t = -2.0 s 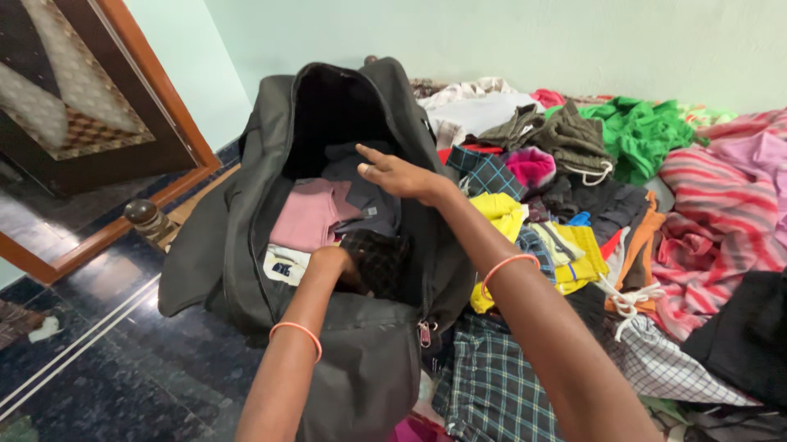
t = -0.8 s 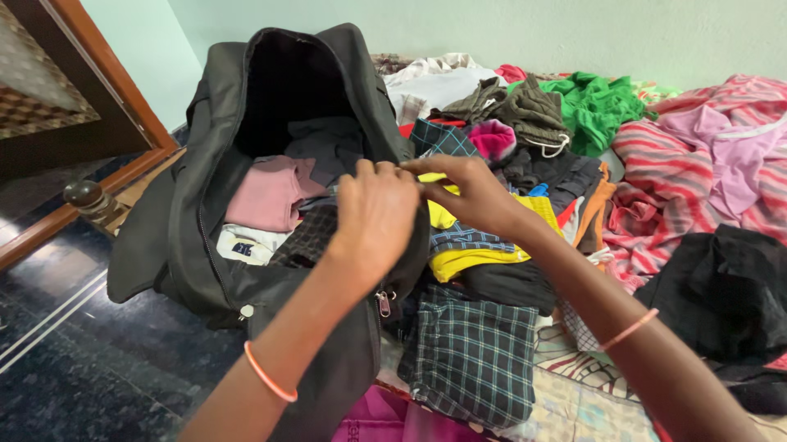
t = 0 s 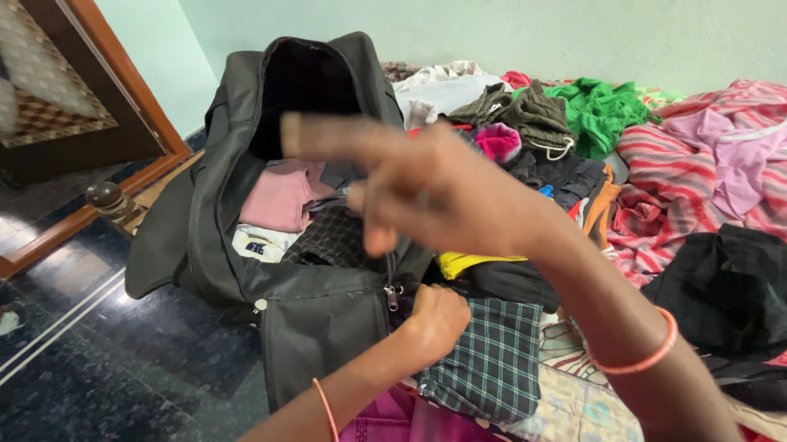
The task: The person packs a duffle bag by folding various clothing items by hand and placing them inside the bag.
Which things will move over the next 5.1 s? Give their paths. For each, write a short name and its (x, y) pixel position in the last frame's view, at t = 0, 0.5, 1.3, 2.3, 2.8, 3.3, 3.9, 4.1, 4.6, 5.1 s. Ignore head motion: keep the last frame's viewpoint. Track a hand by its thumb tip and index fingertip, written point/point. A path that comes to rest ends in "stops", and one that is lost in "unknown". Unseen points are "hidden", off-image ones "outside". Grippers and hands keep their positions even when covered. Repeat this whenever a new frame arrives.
dark green plaid shorts: (488, 359) (486, 370) (489, 368) (512, 349) (652, 364) (606, 282) (418, 196) (368, 176) (325, 182) (327, 172)
left hand: (446, 330)/(450, 320) (433, 333)/(441, 317) (447, 342)/(450, 329) (569, 356)/(575, 341) (587, 386)/(603, 323) (441, 328)/(446, 310) (293, 235)/(296, 233) (237, 200)/(240, 195) (235, 196)/(250, 190) (281, 186)/(270, 158)
right hand: (370, 178)/(322, 87) (486, 354)/(506, 357) (475, 346)/(467, 344) (573, 376)/(571, 354) (705, 386)/(684, 351) (700, 224)/(709, 207) (534, 102)/(556, 99) (463, 85)/(479, 74) (346, 105)/(345, 62) (352, 112)/(338, 76)

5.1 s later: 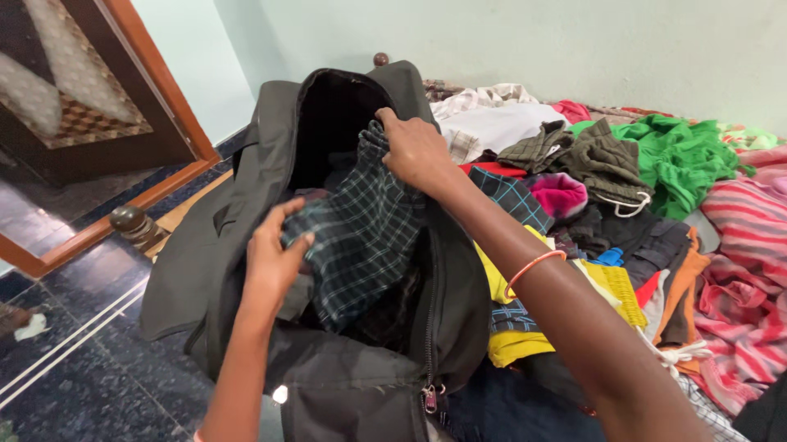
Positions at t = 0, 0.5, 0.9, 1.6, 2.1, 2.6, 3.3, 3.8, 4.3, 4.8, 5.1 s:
black duffle bag: (326, 264) (326, 264) (328, 261) (305, 230) (319, 245) (336, 239) stops
dark green plaid shorts: (363, 227) (356, 196) (368, 214) (395, 262) (389, 201) (365, 172) (343, 187) (343, 173) (330, 179) (329, 208) (333, 197)
left hand: (309, 238)/(298, 205) (331, 155)/(316, 142) (320, 179)/(312, 160) (132, 149)/(132, 147) (131, 255)/(137, 258) (304, 120)/(296, 135) (316, 156)/(322, 147) (292, 152)/(303, 135) (294, 169)/(287, 164) (316, 199)/(304, 187) (323, 217)/(324, 195)
right hand: (395, 151)/(380, 109) (349, 133)/(356, 147) (394, 196)/(373, 160) (454, 259)/(425, 222) (438, 203)/(428, 174) (380, 147)/(387, 139) (343, 153)/(342, 162) (360, 178)/(374, 169) (349, 181)/(359, 151) (349, 202)/(354, 191) (358, 218)/(348, 198)

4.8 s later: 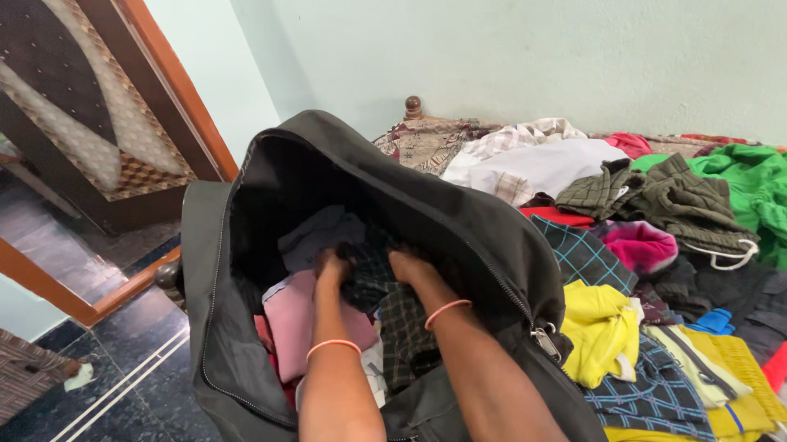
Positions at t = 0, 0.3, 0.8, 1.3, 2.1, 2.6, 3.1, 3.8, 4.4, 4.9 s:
dark brown checked garment: (406, 338) (406, 338) (409, 334) (436, 353) (453, 359) (437, 347) (428, 334) (406, 347) (399, 338) (405, 335)
left hand: (352, 252)/(339, 239) (361, 272)/(361, 247) (381, 285)/(374, 271) (400, 315)/(397, 299) (386, 318)/(374, 300) (434, 316)/(431, 288) (444, 320)/(437, 302) (446, 354)/(435, 359) (434, 326)/(422, 312) (433, 350)/(420, 342)
right hand: (389, 254)/(393, 241) (399, 271)/(387, 249) (387, 287)/(401, 280) (432, 301)/(432, 284) (483, 318)/(470, 299) (479, 349)/(446, 338) (470, 338)/(465, 333) (458, 334)/(452, 327) (456, 337)/(451, 329) (459, 342)/(454, 331)

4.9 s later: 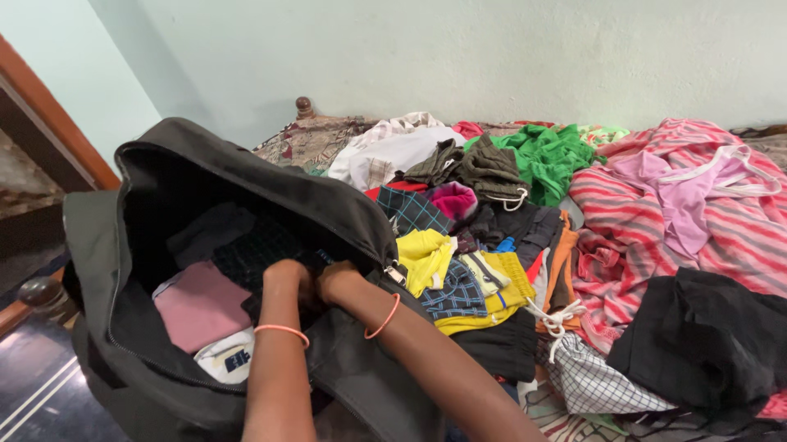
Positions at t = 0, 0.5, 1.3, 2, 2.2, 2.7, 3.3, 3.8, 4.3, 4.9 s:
olive checked drawstring shorts: (489, 171) (489, 171) (489, 171) (489, 171) (489, 171) (492, 167) (487, 166) (490, 165) (502, 148) (536, 158)
left hand: (310, 306)/(302, 304) (310, 273)/(306, 263) (457, 194)/(454, 182) (499, 187)/(504, 180) (483, 196)/(485, 181) (459, 191)/(454, 183) (457, 187)/(449, 181) (459, 186)/(456, 179) (469, 181)/(464, 172) (496, 200)/(464, 169)
right hand: (329, 294)/(327, 289) (325, 287)/(331, 283) (406, 283)/(399, 271) (520, 216)/(525, 217) (509, 220)/(512, 218) (495, 196)/(497, 185) (482, 204)/(485, 177) (516, 173)/(520, 163) (533, 125)/(538, 104) (543, 27)/(546, 0)

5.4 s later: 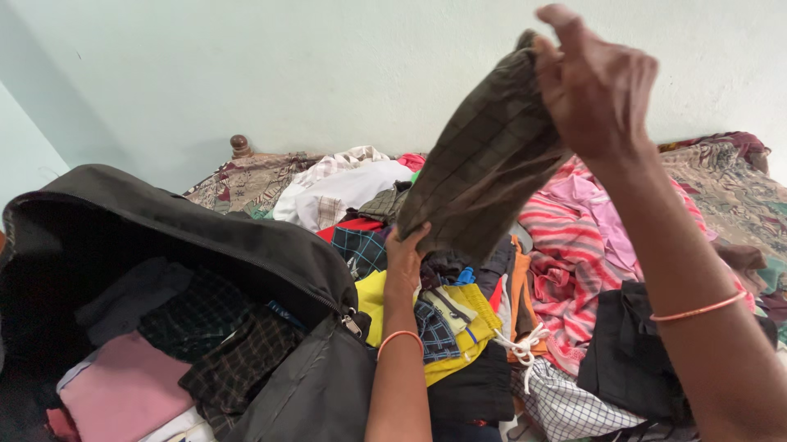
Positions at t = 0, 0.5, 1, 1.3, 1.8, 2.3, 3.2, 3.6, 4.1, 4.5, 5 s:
black duffle bag: (172, 313) (172, 313) (172, 313) (172, 313) (172, 313) (172, 313) (172, 313) (172, 313) (152, 379) (132, 380) (147, 344)
olive checked drawstring shorts: (486, 160) (484, 177) (509, 234) (537, 196) (501, 206) (367, 281) (207, 350) (71, 375) (188, 348) (219, 277) (187, 269)
left hand: (432, 227)/(425, 216) (397, 218)/(401, 206) (412, 227)/(406, 220) (436, 237)/(428, 228) (472, 161)/(456, 120) (386, 234)/(361, 173) (156, 263)/(146, 233) outside outside outside outside
right hand: (531, 41)/(542, 19) (569, 40)/(572, 33) (562, 192)/(577, 124) (608, 145)/(624, 83) (511, 135)/(531, 77) (429, 157)/(446, 121) (288, 241)/(291, 203) (185, 272)/(162, 229) (234, 282)/(219, 269) (270, 211)/(253, 201) (209, 206)/(205, 204)

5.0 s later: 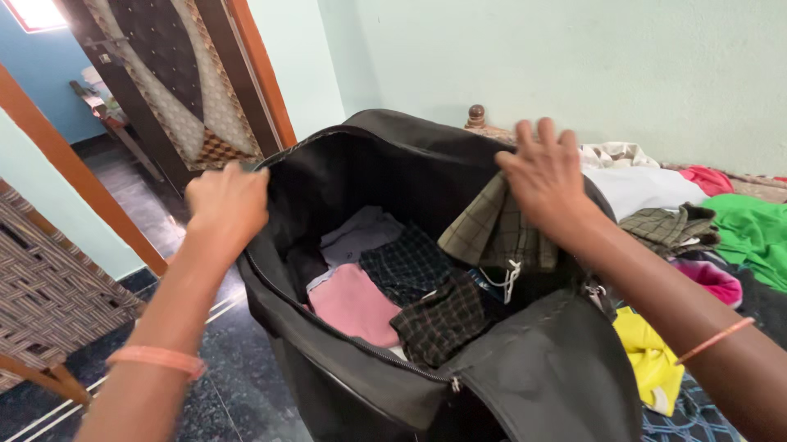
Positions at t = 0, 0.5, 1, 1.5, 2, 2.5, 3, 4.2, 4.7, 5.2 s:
black duffle bag: (424, 282) (436, 268) (436, 268) (436, 268) (436, 268) (436, 268) (431, 307) (384, 296) (373, 298) (383, 291)
olive checked drawstring shorts: (498, 231) (394, 219) (349, 246) (327, 231) (327, 237) (313, 254) (328, 254) stops
left hand: (254, 202)/(259, 183) (355, 159)/(358, 141) (314, 222)/(311, 214) (301, 210)/(300, 205) (320, 241)/(317, 222) (349, 251)/(345, 241) (455, 190)/(444, 179) (568, 359)/(562, 329) (533, 367)/(528, 351) (571, 418)/(574, 376)
right hand: (516, 170)/(510, 166) (404, 172)/(401, 166) (359, 195)/(352, 194) (356, 208)/(347, 193) (354, 205)/(350, 203) (359, 220)/(362, 221) (481, 206)/(484, 184) (710, 339)/(714, 314) (728, 341)/(726, 326) (701, 358)/(714, 327)

